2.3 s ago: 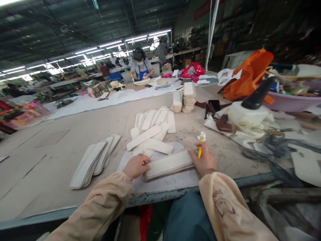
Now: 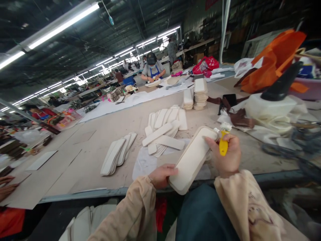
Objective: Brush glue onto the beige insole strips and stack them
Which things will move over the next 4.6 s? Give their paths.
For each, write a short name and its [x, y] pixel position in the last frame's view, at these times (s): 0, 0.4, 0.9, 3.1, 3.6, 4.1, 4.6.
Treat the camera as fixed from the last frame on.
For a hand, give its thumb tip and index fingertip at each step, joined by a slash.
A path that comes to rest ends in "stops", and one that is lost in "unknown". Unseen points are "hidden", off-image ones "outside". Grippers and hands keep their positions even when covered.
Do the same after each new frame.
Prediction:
yellow glue brush: [223, 142] [219, 142] [219, 142] [207, 150] [185, 158] [172, 162] [192, 155]
beige strip with white insert: [193, 159] [192, 164] [190, 168] [109, 156] stops
left hand: [179, 170]/[184, 173] [182, 184]/[188, 181] [182, 188]/[187, 186] [113, 150]/[109, 151] [166, 174]/[158, 152] [166, 172]/[157, 150] [165, 170]/[158, 152]
right hand: [206, 138]/[223, 140] [203, 141]/[218, 141] [203, 140]/[217, 141] [198, 148]/[203, 148] [180, 157]/[180, 156] [167, 161]/[167, 163] [186, 152]/[187, 155]

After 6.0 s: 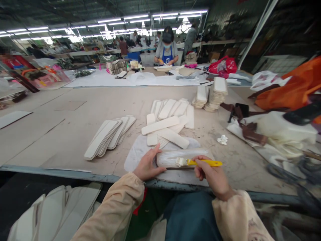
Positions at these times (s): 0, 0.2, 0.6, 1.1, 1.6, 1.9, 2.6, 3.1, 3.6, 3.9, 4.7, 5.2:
yellow glue brush: [200, 163] [213, 162] [234, 162] [226, 160] [257, 163] [259, 164] [259, 156] [237, 155] [218, 151] [215, 152] [200, 157] [219, 154]
white insole strip: [160, 125] [160, 125] [160, 125] [160, 125] [160, 125] [167, 122] [183, 135] [193, 155] [185, 155] stops
left hand: [165, 169]/[160, 144] [164, 168]/[160, 144] [163, 168]/[160, 144] [163, 168]/[161, 145] [155, 140]/[155, 134] [158, 131]/[159, 127] [171, 134]/[170, 137] [169, 155]/[169, 153] [163, 154]/[160, 152] [162, 154]/[161, 153] [161, 154]/[162, 153] [160, 153]/[161, 153]
right hand: [196, 158]/[193, 161] [209, 158]/[205, 160] [228, 158]/[224, 158] [222, 156]/[218, 158] [250, 156]/[244, 155] [253, 156]/[246, 154] [249, 156]/[253, 154] [220, 151]/[231, 151] [207, 150]/[214, 149] [204, 151]/[211, 149] [197, 159]/[196, 156] [209, 155]/[213, 153]

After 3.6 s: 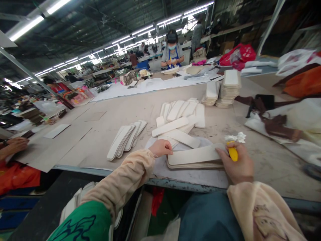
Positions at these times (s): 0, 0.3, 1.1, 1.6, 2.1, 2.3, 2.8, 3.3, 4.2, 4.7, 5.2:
yellow glue brush: [232, 149] [229, 151] [212, 156] [234, 152] [239, 151] [254, 151] [262, 151] [261, 152] [254, 154] [249, 156] [244, 158]
beige insole strip: [196, 161] [196, 161] [196, 161] [195, 158] [200, 153] [202, 154] [215, 187] [216, 186] [212, 186] [175, 176] [115, 141]
white insole strip: [195, 155] [194, 155] [192, 158] [194, 156] [199, 151] [200, 153] [212, 185] [215, 184] [212, 185] [175, 175] [115, 141]
left hand: [172, 154]/[170, 152] [172, 154]/[170, 153] [171, 154]/[172, 153] [169, 153]/[171, 153] [175, 151]/[173, 151] [176, 157]/[171, 156] [205, 214]/[211, 214] [208, 213]/[213, 216] [205, 202]/[208, 189] [172, 168]/[173, 169] [122, 131]/[121, 133]
right hand: [218, 148]/[227, 147] [216, 150]/[225, 148] [208, 158]/[207, 156] [222, 154]/[227, 152] [224, 152]/[233, 151] [233, 149]/[249, 149] [239, 150]/[255, 149] [238, 148]/[253, 150] [231, 148]/[248, 150] unknown

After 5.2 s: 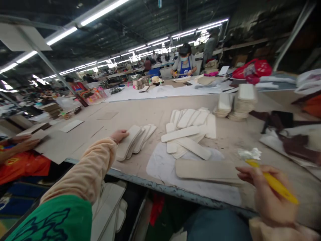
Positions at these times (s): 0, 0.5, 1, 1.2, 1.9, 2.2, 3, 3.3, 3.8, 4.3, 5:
yellow glue brush: [266, 177] [234, 173] [202, 169] [201, 169] [254, 174] [248, 174] [228, 174] [255, 176] [262, 174] [272, 178] [255, 173]
left hand: [135, 132]/[133, 135] [179, 180]/[178, 153] [184, 179]/[179, 154] [184, 178]/[178, 152] [183, 177]/[181, 156] [184, 179]/[181, 154] [185, 179]/[182, 156] [184, 178]/[182, 156] [184, 178]/[182, 156] [184, 177]/[182, 156] [184, 179]/[183, 159]
right hand: [253, 168]/[260, 171] [228, 169]/[224, 168] [198, 166]/[194, 167] [196, 165]/[193, 168] [247, 167]/[242, 170] [239, 167]/[235, 168] [223, 169]/[219, 172] [247, 170]/[242, 172] [252, 167]/[246, 168] [262, 170]/[257, 172] [249, 166]/[245, 168]

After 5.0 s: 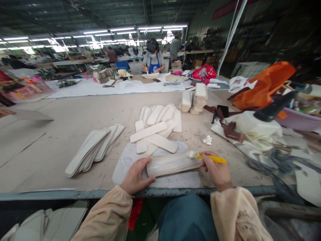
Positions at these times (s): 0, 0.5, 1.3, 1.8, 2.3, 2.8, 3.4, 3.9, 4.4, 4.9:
yellow glue brush: [207, 157] [228, 158] [229, 157] [221, 155] [209, 154] [203, 153] [200, 152] [200, 152] [208, 152] [218, 153]
beige insole strip: [174, 164] [174, 164] [174, 164] [174, 164] [174, 164] [174, 164] [174, 164] [174, 164] [175, 163] [180, 158]
white insole strip: [148, 132] [148, 132] [151, 130] [182, 157] [175, 163] [173, 163] [171, 163] [170, 163] [174, 161] [178, 156]
left hand: [153, 177]/[151, 158] [150, 174]/[150, 159] [140, 135]/[141, 137] [162, 154]/[163, 158] [155, 163]/[152, 158] [154, 164]/[152, 159] [153, 163]/[152, 160] [152, 162]/[151, 161] [152, 160]/[151, 160] [157, 148]/[152, 146]
right hand: [202, 153]/[200, 154] [221, 151]/[217, 153] [224, 152]/[218, 152] [212, 156]/[219, 152] [197, 152]/[206, 152] [192, 152]/[199, 151] [190, 151]/[195, 151] [193, 151]/[196, 149] [196, 154]/[203, 151] [201, 155]/[213, 151]

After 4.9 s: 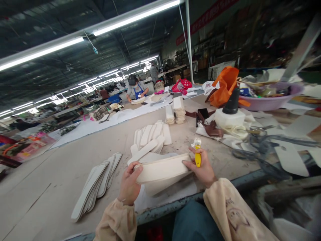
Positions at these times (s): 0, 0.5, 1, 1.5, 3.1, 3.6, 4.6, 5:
yellow glue brush: [198, 155] [207, 153] [208, 153] [204, 154] hidden [193, 162] [174, 169] [162, 176]
beige insole strip: [163, 169] [181, 188] [185, 195] [189, 197] [140, 205] [81, 190] stops
white insole strip: [163, 168] [181, 187] [185, 194] [189, 196] [140, 204] [81, 189] stops
left hand: [143, 167]/[141, 165] [167, 205]/[166, 198] [174, 214]/[177, 207] [188, 224]/[193, 220] [134, 210]/[140, 209] [89, 181]/[87, 181] [156, 199]/[149, 175] [156, 197]/[147, 172]
right hand: [184, 161]/[195, 154] [194, 155]/[206, 154] [195, 154]/[205, 152] [193, 154]/[202, 153] unknown

